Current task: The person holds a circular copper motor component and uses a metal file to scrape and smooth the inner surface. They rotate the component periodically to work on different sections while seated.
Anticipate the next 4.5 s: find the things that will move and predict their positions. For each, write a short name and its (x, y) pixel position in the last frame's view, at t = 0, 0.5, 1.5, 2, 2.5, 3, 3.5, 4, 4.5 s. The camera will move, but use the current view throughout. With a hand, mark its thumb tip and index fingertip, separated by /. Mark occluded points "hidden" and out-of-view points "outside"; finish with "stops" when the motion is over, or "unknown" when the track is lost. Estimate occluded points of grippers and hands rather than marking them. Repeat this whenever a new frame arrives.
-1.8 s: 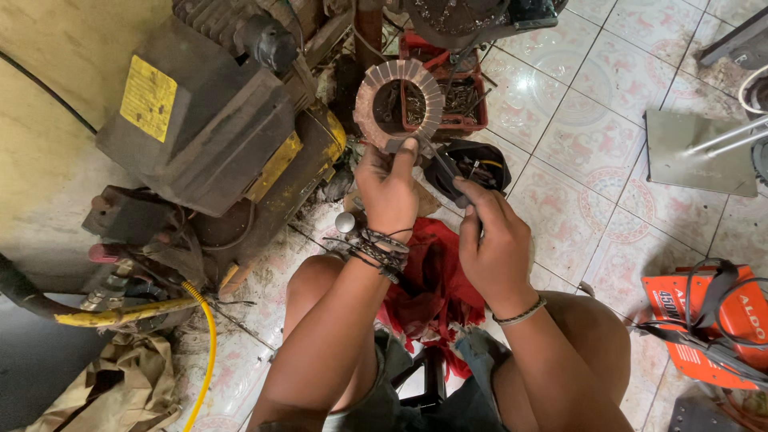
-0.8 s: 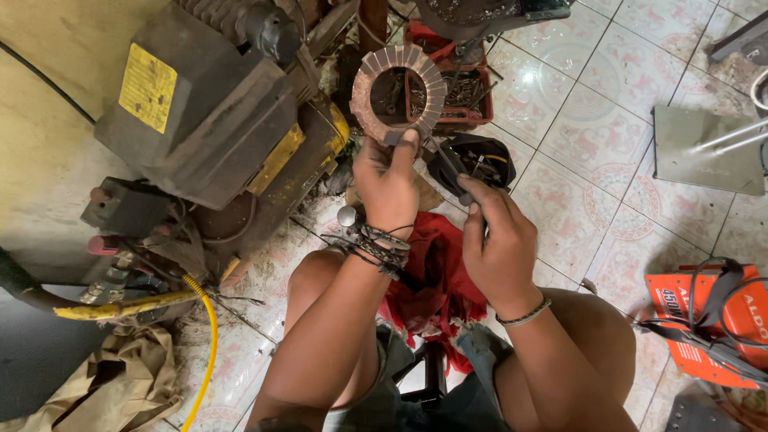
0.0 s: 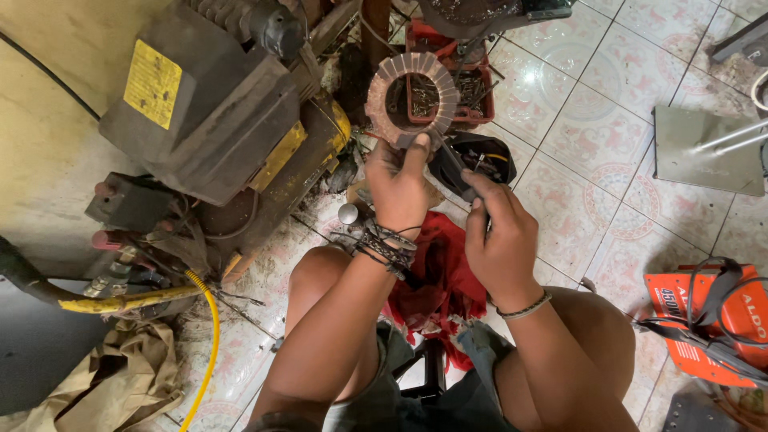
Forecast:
grooved copper-colored ring: (412, 101) (412, 100) (404, 93) (413, 101) (400, 93) (403, 93) (430, 107) (423, 103) (450, 120)
thin flat metal file blade: (461, 175) (463, 176) (465, 178) (464, 175) (462, 177) (462, 178) (466, 173) (461, 166) (470, 162)
left hand: (420, 139)/(422, 141) (420, 138)/(422, 143) (412, 134)/(415, 137) (424, 139)/(426, 137) (408, 133)/(413, 136) (414, 133)/(417, 132) (434, 145)/(436, 150) (435, 148)/(438, 149) (455, 157)/(455, 160)
right hand: (484, 196)/(463, 175) (486, 198)/(465, 176) (490, 199)/(468, 176) (487, 195)/(467, 173) (488, 199)/(466, 177) (488, 198)/(466, 175) (489, 192)/(470, 170) (484, 190)/(464, 166) (487, 186)/(473, 160)

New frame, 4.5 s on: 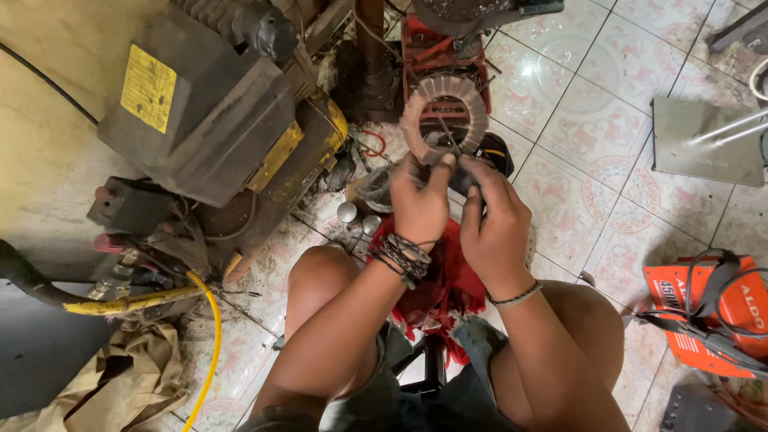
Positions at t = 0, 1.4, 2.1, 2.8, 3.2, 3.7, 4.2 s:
grooved copper-colored ring: (443, 120) (452, 127) (449, 124) (395, 93) (398, 95) (432, 100) (446, 110)
thin flat metal file blade: (462, 161) (466, 158) (467, 157) (457, 170) (453, 172) (485, 162) (487, 155)
left hand: (448, 157)/(449, 160) (450, 160)/(450, 168) (449, 157)/(449, 166) (403, 130)/(405, 125) (407, 130)/(408, 122) (428, 134)/(432, 130) (437, 149)/(438, 151)
right hand: (480, 185)/(465, 160) (479, 189)/(471, 157) (477, 190)/(469, 158) (471, 196)/(459, 167) (469, 197)/(457, 170) (496, 188)/(490, 163) (500, 180)/(489, 154)

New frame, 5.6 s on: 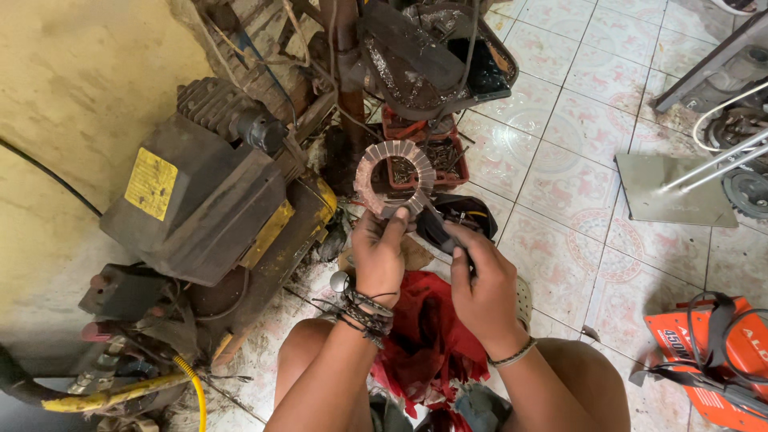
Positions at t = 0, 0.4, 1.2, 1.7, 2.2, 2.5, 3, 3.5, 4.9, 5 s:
grooved copper-colored ring: (394, 180) (417, 187) (404, 183) (396, 181) (461, 204) (455, 215) (452, 218) (420, 200) (398, 190) (418, 199)
thin flat metal file blade: (444, 227) (440, 225) (436, 226) (467, 227) (507, 226) (503, 225) (499, 226) (466, 237) (443, 245) (443, 242)
left hand: (403, 211)/(406, 212) (420, 218)/(421, 219) (410, 216)/(412, 218) (403, 210)/(404, 210) (442, 246)/(446, 243) (460, 241)/(460, 237) (466, 248)/(469, 241) (436, 231)/(433, 224) (418, 225)/(416, 217) (433, 233)/(434, 226)
right hand: (464, 247)/(445, 226) (461, 246)/(444, 224) (457, 246)/(438, 225) (476, 245)/(468, 217) (501, 230)/(522, 207) (498, 229)/(512, 203) (495, 231)/(507, 204) (484, 253)/(470, 231) (471, 260)/(446, 242) (471, 255)/(445, 237)

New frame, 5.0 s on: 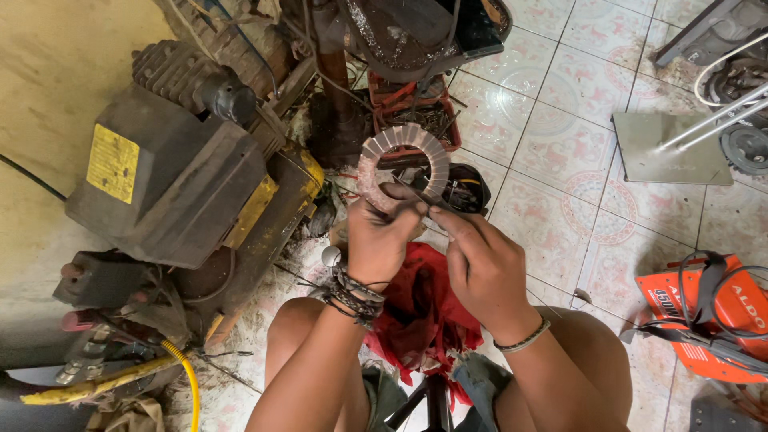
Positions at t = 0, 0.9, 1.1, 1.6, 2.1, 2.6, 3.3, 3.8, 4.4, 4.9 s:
grooved copper-colored ring: (403, 169) (382, 162) (407, 171) (412, 173) (368, 158) (392, 166) (379, 161) (357, 153) (374, 150) (395, 159)
left hand: (420, 205)/(421, 197) (409, 192)/(406, 186) (426, 205)/(426, 198) (426, 207)/(430, 202) (393, 190)/(393, 182) (414, 198)/(412, 190) (403, 192)/(403, 189) (385, 184)/(383, 180) (396, 182)/(398, 173) (406, 191)/(410, 185)

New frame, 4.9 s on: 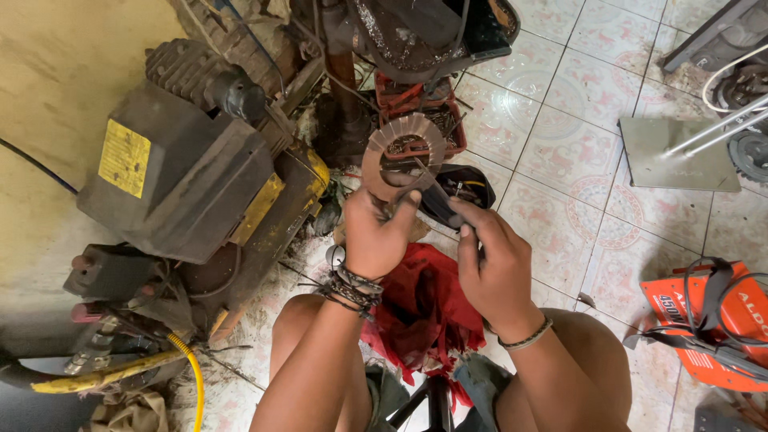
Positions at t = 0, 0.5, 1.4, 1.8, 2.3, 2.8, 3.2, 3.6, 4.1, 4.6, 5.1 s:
grooved copper-colored ring: (403, 157) (403, 159) (398, 161) (392, 160) (390, 158) (411, 167) (402, 157) (426, 167) (409, 162) (418, 166) (416, 166)
thin flat metal file blade: (449, 206) (440, 208) (435, 210) (435, 210) (431, 209) (434, 204) (457, 201) (457, 193) (442, 202) stops
left hand: (413, 189)/(417, 183) (419, 191)/(421, 184) (414, 190)/(416, 187) (412, 192)/(413, 189) (407, 190)/(411, 185) (422, 197)/(429, 192) (418, 188)/(422, 184) (425, 195)/(428, 193) (420, 191)/(423, 187) (430, 196)/(433, 195) (429, 196)/(432, 192)
right hand: (473, 223)/(449, 201) (464, 224)/(441, 203) (462, 226)/(438, 207) (462, 225)/(435, 204) (458, 226)/(433, 206) (458, 222)/(436, 201) (476, 220)/(459, 197) (477, 216)/(458, 193) (465, 221)/(445, 197) (462, 220)/(444, 197) (462, 220)/(439, 201)

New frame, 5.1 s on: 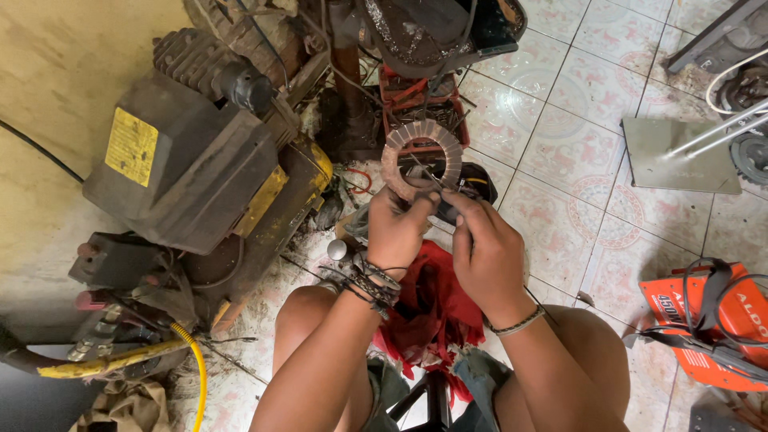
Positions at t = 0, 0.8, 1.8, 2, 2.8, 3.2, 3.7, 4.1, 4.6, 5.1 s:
grooved copper-colored ring: (421, 161) (406, 154) (397, 154) (410, 158) (427, 159) (428, 159) (405, 150) (424, 163) (413, 159) (397, 158)
thin flat metal file blade: (442, 194) (440, 203) (437, 202) (437, 196) (455, 190) (457, 188) (443, 196) (443, 192) (437, 195) (431, 201)
left hand: (434, 191)/(437, 187) (417, 186)/(419, 178) (408, 182)/(415, 181) (423, 192)/(426, 185) (423, 188)/(427, 185) (424, 189)/(425, 190) (421, 178)/(421, 182) (437, 191)/(439, 188) (423, 189)/(426, 186) (413, 187)/(413, 186)
right hand: (466, 215)/(445, 196) (464, 220)/(440, 200) (461, 219)/(438, 198) (461, 214)/(439, 191) (478, 207)/(456, 188) (480, 207)/(459, 183) (465, 215)/(444, 193) (466, 210)/(444, 189) (459, 212)/(437, 189) (453, 214)/(428, 195)

